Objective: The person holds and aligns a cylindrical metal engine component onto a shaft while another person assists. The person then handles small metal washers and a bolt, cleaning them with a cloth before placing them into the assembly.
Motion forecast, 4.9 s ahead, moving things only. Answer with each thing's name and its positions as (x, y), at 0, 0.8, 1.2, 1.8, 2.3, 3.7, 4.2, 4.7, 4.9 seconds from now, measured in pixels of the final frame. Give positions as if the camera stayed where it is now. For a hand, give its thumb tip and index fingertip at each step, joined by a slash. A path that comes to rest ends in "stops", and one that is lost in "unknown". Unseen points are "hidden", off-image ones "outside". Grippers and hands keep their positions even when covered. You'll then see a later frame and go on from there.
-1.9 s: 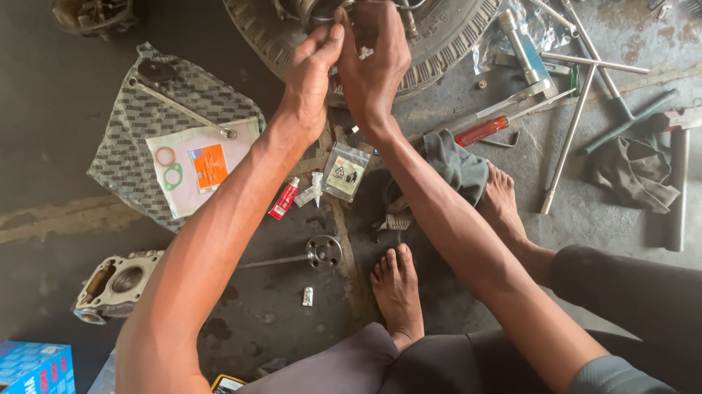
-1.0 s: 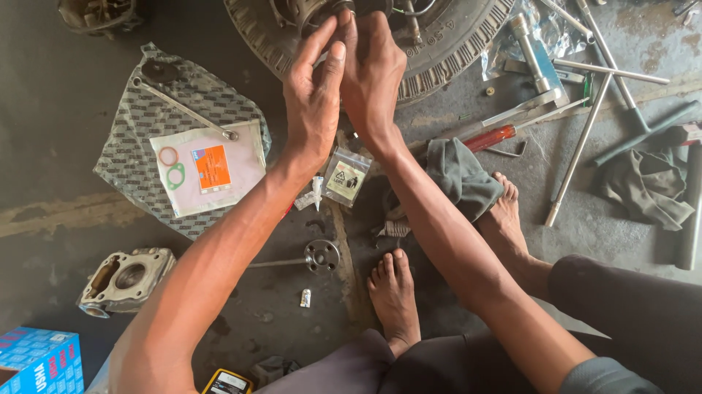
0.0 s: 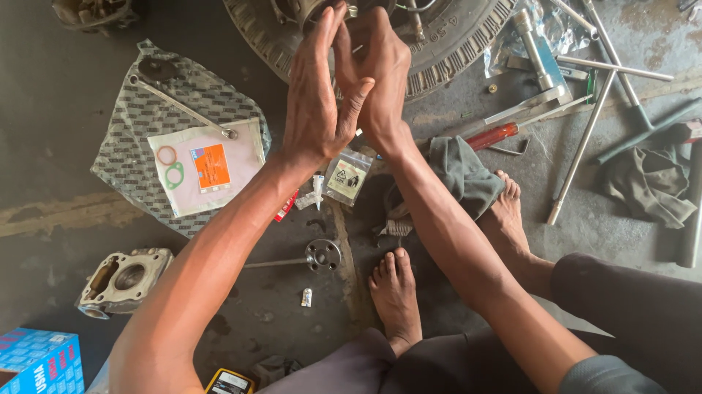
small metal nut: (350, 11) (343, 8) (345, 8) (363, 26) (345, 43) (332, 11) stops
left hand: (369, 82)/(322, 12) (354, 76)/(311, 17) (315, 45)/(325, 35) (347, 29)/(380, 30) (330, 47)/(363, 51) (314, 19)/(344, 3) (317, 11)/(350, 22) (327, 20)/(331, 8) (320, 17)/(338, 4)
right hand: (339, 31)/(353, 29) (337, 23)/(357, 42) (348, 5)/(336, 40) (465, 38)/(428, 43) (474, 27)/(445, 37) (448, 65)/(427, 71) (452, 70)/(430, 77) (439, 70)/(419, 77) (442, 69)/(421, 76)

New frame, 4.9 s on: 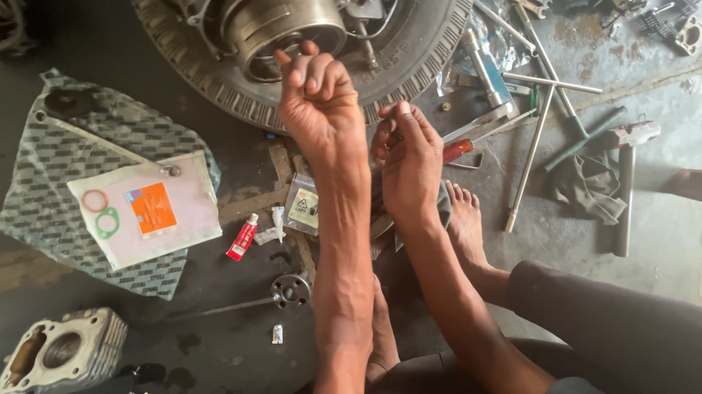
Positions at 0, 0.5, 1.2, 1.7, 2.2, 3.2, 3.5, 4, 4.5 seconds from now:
small metal nut: (294, 50) (283, 61) (298, 52) (304, 55) (299, 58) (299, 53) (303, 50) (301, 48) (304, 54)
left hand: (280, 57)/(298, 43) (274, 64)/(291, 53) (285, 53)/(315, 57) (282, 60)/(321, 52) (279, 60)/(314, 42) (278, 60)/(311, 56) (281, 64)/(306, 64) (284, 70)/(303, 69) (281, 75)/(301, 71)
right hand: (405, 107)/(387, 113) (406, 107)/(387, 115) (397, 107)/(386, 108) (392, 108)/(379, 112) (385, 108)/(374, 109) (302, 69)/(313, 51) (312, 58)/(311, 59) (312, 55)/(303, 74) (303, 53)/(311, 75)

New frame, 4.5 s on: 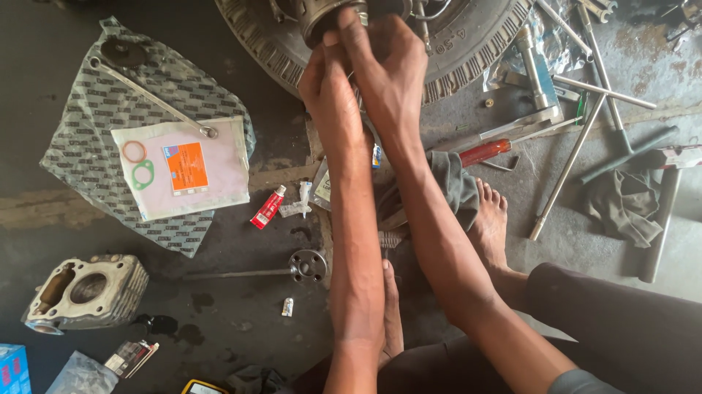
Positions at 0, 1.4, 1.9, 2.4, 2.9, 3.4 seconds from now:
small metal nut: (358, 15) (351, 2) (350, 6) (329, 15) (338, 18) (350, 3)
left hand: (329, 37)/(350, 35) (346, 1)/(372, 12) (329, 1)/(361, 8) (322, 11)/(340, 9) (316, 22)/(351, 6) (350, 11)/(361, 12)
right hand: (358, 14)/(360, 41) (472, 77)/(449, 87) (456, 80)/(433, 90) (456, 87)/(434, 97) (473, 93)/(462, 90) (526, 103)/(558, 91)

